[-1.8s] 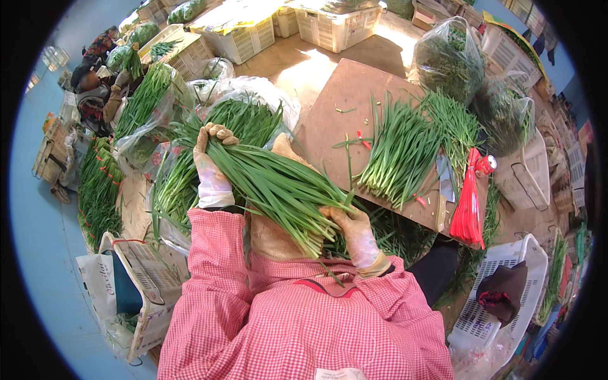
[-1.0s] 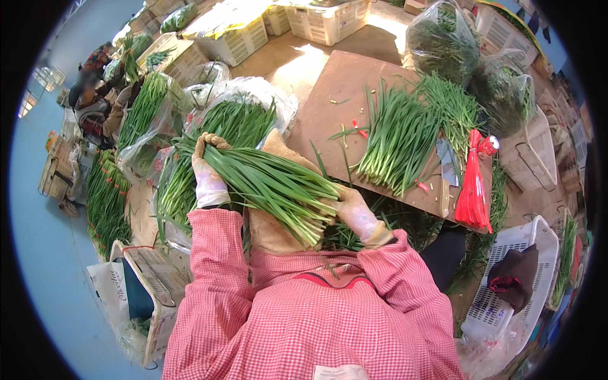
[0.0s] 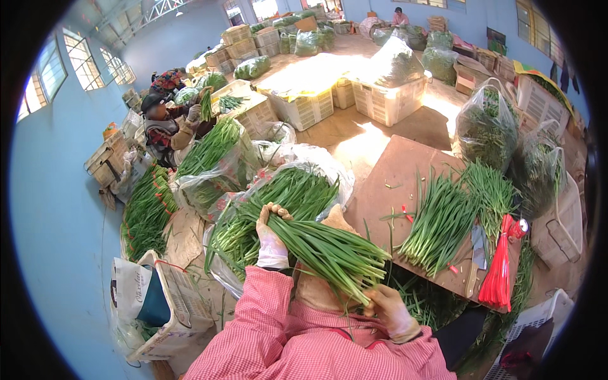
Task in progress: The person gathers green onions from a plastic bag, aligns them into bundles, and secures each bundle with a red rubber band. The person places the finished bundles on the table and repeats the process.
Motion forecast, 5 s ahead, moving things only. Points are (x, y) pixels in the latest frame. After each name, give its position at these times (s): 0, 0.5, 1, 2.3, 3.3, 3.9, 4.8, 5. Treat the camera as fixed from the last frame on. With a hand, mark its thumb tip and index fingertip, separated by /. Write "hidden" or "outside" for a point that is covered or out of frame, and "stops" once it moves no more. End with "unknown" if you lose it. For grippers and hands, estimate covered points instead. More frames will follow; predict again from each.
bunch of green onions: (323, 249) (325, 246) (327, 248) (322, 251) (316, 257) (319, 258) (318, 254) (334, 239)
left hand: (263, 205)/(268, 206) (263, 210)/(267, 211) (268, 210)/(273, 216) (266, 204)/(270, 204) (273, 198)/(274, 201) (275, 199)/(279, 201) (266, 196)/(271, 197) (307, 179)/(315, 180)
right hand: (371, 292)/(363, 295) (346, 299)/(350, 283) (374, 302)/(370, 303) (369, 285)/(367, 272) (398, 312)/(400, 307) (376, 273)/(372, 270) (406, 298)/(404, 295) (378, 289)/(402, 241)

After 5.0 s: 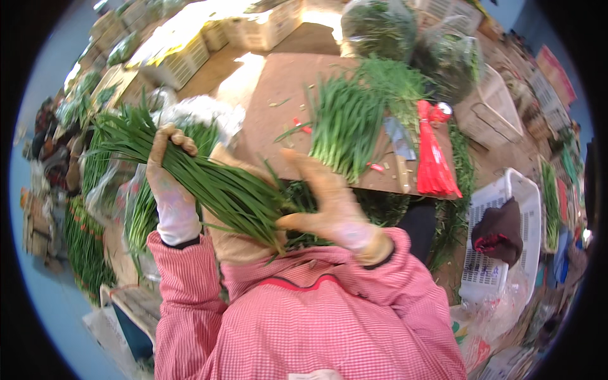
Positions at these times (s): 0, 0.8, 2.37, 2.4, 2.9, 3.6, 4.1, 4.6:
bunch of green onions: (214, 185) (410, 210) (405, 202) (401, 203) (410, 163) (359, 118) hidden hidden
left hand: (158, 133)/(167, 131) (344, 175)/(347, 151) (388, 252)/(385, 239) (388, 251)/(384, 239) (399, 202)/(387, 175) (338, 135)/(319, 126) (349, 159)/(321, 125) (346, 158)/(319, 123)
right hand: (289, 220)/(292, 156) (442, 192)/(436, 173) (412, 187)/(402, 164) (415, 186)/(403, 165) (404, 154)/(404, 151) (350, 123)/(372, 124) (348, 111)/(368, 120) (372, 140)/(381, 129)

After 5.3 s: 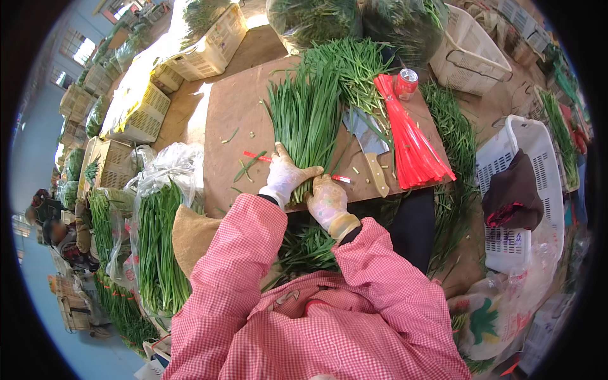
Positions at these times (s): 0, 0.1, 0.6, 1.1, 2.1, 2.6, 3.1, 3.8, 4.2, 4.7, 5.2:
loose green onion stalk: hidden hidden hidden hidden hidden hidden (327, 242) (440, 147) hidden hidden hidden
right hand: (305, 196)/(318, 174) (307, 195)/(320, 176) (347, 169)/(349, 164) (350, 177)/(356, 174) (343, 201)/(347, 199) (332, 177)/(333, 173) (322, 261)/(334, 257) (427, 147)/(423, 149) (321, 168)/(328, 170) (324, 171)/(323, 171) (333, 190)/(336, 187)

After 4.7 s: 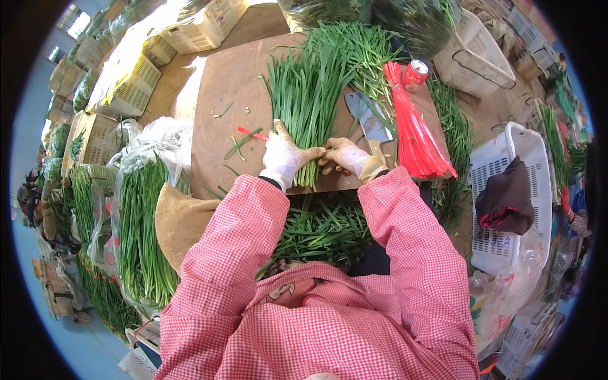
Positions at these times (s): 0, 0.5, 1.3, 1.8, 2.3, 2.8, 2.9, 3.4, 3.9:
right hand: (322, 154)/(321, 154) (330, 175)/(333, 173) (310, 184)/(311, 188) (331, 173)/(330, 164) (328, 188)/(330, 189) (300, 208)/(300, 204) (296, 203)/(298, 202) (337, 158)/(342, 159) (317, 158)/(318, 158)

